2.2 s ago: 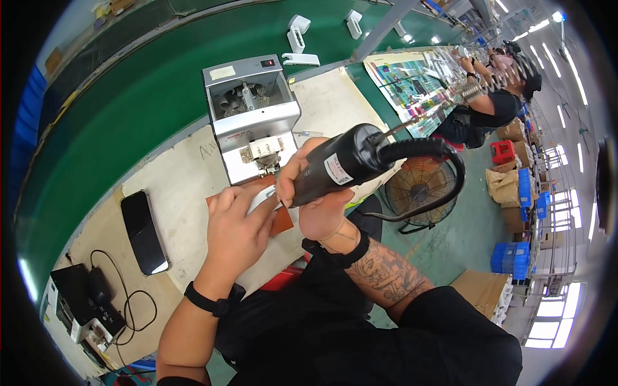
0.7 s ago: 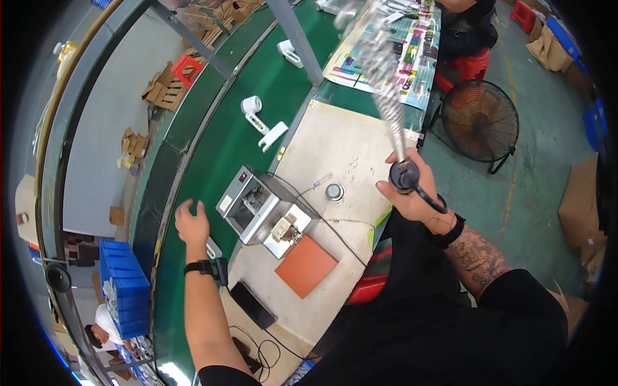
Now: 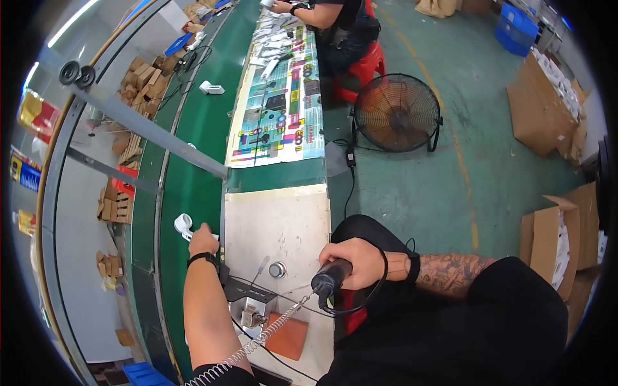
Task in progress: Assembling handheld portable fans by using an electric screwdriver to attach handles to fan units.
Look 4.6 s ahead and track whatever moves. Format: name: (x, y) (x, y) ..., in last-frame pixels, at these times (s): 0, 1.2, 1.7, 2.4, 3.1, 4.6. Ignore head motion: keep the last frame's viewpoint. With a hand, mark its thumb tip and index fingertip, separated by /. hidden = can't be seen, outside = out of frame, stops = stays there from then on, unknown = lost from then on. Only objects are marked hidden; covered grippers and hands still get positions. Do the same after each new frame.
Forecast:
black electric screwdriver: (330, 277) (322, 262) (349, 221) (346, 236) (230, 348) (236, 350)
white handheld fan: (184, 227) (184, 227) (183, 257) (173, 312) (302, 348) (290, 333)
left hand: (216, 242)/(211, 233) (177, 259)/(174, 255) (191, 266)/(188, 254) (181, 321)/(174, 318) (300, 359)/(293, 354) (295, 344)/(275, 341)
right hand: (336, 285)/(327, 267) (324, 280)/(318, 264) (332, 240)/(344, 232) (329, 258)/(332, 248) (243, 379)/(214, 320) (243, 369)/(231, 337)

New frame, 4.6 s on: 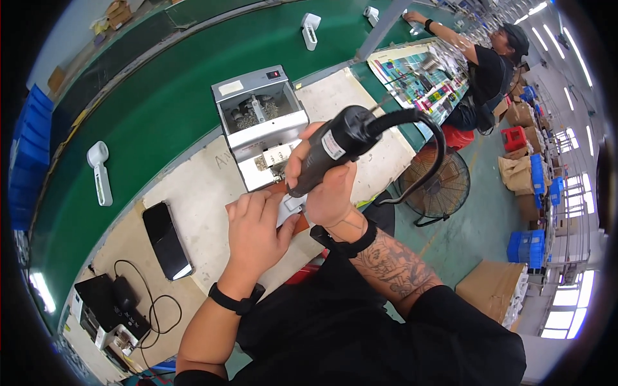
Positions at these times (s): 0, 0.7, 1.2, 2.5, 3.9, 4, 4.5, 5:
black electric screwdriver: (331, 150) (338, 134) (354, 164) (331, 136) (357, 174) (356, 177) (356, 183) (489, 200)
white handheld fan: (292, 206) (293, 200) (290, 205) (290, 205) (289, 205) (289, 205) (288, 205) (276, 220)
left hand: (294, 221)/(285, 197) (293, 221)/(286, 197) (294, 220)/(286, 198) (297, 221)/(287, 200) (297, 222)/(288, 200) (295, 222)/(288, 199) (297, 223)/(290, 200) (274, 255)/(266, 231)
right hand: (352, 177)/(305, 136) (358, 168)/(304, 114) (383, 190)/(321, 141) (345, 174)/(303, 116) (375, 210)/(327, 154) (369, 212)/(324, 158) (363, 223)/(324, 167) (518, 238)/(474, 143)

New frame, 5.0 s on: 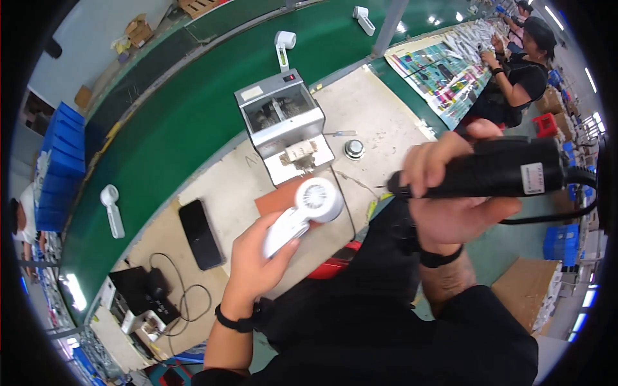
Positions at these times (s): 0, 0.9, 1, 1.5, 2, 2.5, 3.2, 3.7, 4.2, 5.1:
black electric screwdriver: (488, 171) (460, 158) (462, 159) (457, 161) (440, 174) (433, 183) (430, 194) (433, 194) (414, 111) (329, 118)
white handheld fan: (302, 214) (151, 148) stops
white handheld fan: (283, 48) (283, 48) (283, 48) (250, 50) (187, 91) (241, 170) (251, 188) (297, 211) (324, 206) (303, 194)
left hand: (294, 242)/(287, 220) (228, 90)/(223, 84) (258, 76)/(250, 75) (254, 63)/(249, 69) (189, 117)/(180, 112) (213, 184)/(228, 160) (225, 196)/(249, 176) (283, 221)/(283, 200) (314, 210)/(312, 196) (310, 216)/(314, 198)
right hand: (525, 210)/(465, 114) (459, 171)/(441, 147) (463, 172)/(447, 149) (458, 172)/(447, 154) (442, 189)/(426, 163) (439, 207)/(416, 168) (434, 219)/(413, 178) (437, 218)/(416, 176) (438, 144)/(374, 81) (332, 151)/(305, 100)

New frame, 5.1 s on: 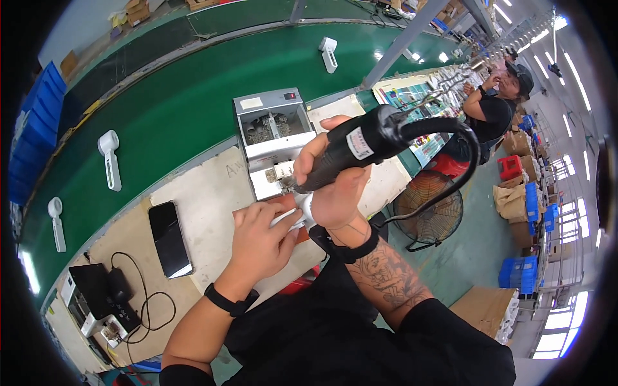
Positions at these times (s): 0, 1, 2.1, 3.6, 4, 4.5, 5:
black electric screwdriver: (352, 148) (346, 168) (339, 161) (454, 205) (400, 176) (393, 187) (396, 188)
white handheld fan: (297, 212) (293, 222) (295, 216) (254, 247) (127, 141) (120, 143) (120, 143)
white handheld fan: (328, 53) (328, 53) (328, 53) (328, 53) (328, 53) (328, 53) (292, 52)
left hand: (294, 233)/(300, 216) (297, 232)/(289, 209) (295, 232)/(288, 210) (276, 282)/(272, 257) (141, 164)/(136, 146) (215, 85)/(212, 75) (293, 62)/(298, 56)
right hand: (362, 181)/(324, 123) (357, 192)/(324, 149) (350, 186)/(318, 142) (405, 202)/(434, 169) (375, 179)/(382, 176) (367, 187)/(374, 179) (369, 178)/(378, 169)

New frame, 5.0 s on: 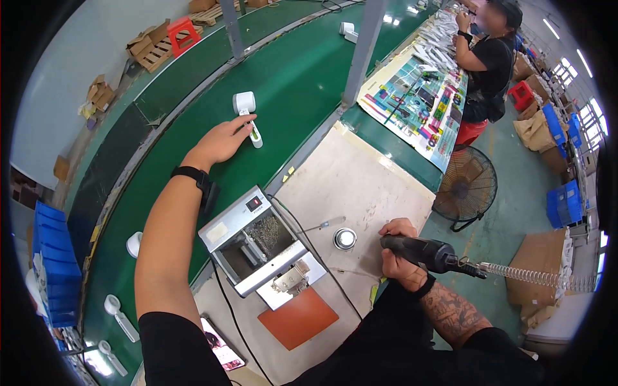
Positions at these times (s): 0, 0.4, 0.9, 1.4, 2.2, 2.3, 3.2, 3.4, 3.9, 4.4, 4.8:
black electric screwdriver: (419, 253) (417, 246) (460, 267) outside (313, 340) (313, 340) (331, 336) (320, 337) (315, 336) (318, 340) (319, 340)
white handheld fan: (247, 116) (206, 164) (185, 325) (327, 342) (314, 334) (314, 333) (316, 328) (304, 332) stops
left hand: (254, 129)/(257, 116) (209, 169)/(201, 164) (185, 325)/(184, 320) (320, 336)/(314, 329) (319, 331)/(310, 321) (319, 331)/(309, 320) (324, 329)/(307, 314) (320, 333)/(303, 320) stops
right hand: (386, 250)/(394, 235) (386, 252)/(393, 240) (400, 293)/(415, 254) outside/(388, 352) (319, 375)/(286, 303) (320, 375)/(286, 303) (347, 364)/(316, 303) (334, 364)/(311, 305) (331, 361)/(303, 303) (331, 366)/(308, 309) (333, 366)/(310, 312)

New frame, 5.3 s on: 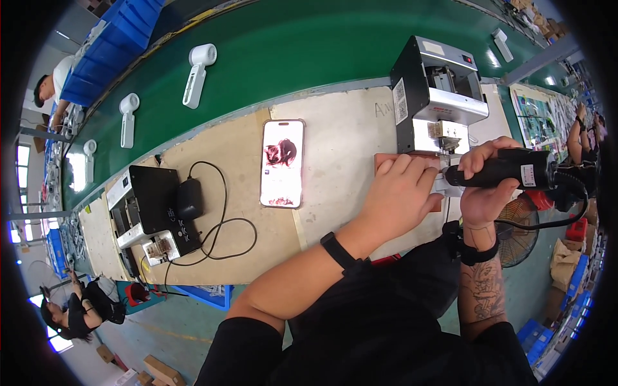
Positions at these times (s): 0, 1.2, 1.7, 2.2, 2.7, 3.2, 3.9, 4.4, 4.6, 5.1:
black electric screwdriver: (501, 169) (494, 176) (492, 172) (505, 157) (537, 128) (543, 163) (545, 170) (547, 189) (546, 189) (545, 179)
right hand: (522, 190)/(496, 142) (533, 213)/(506, 150) (536, 181)/(507, 141) (536, 176)/(507, 121) (541, 140)/(516, 104) (550, 177)/(520, 132) (554, 185)/(522, 137) (556, 213)/(522, 152) (554, 213)/(521, 153) (553, 197)/(526, 147)

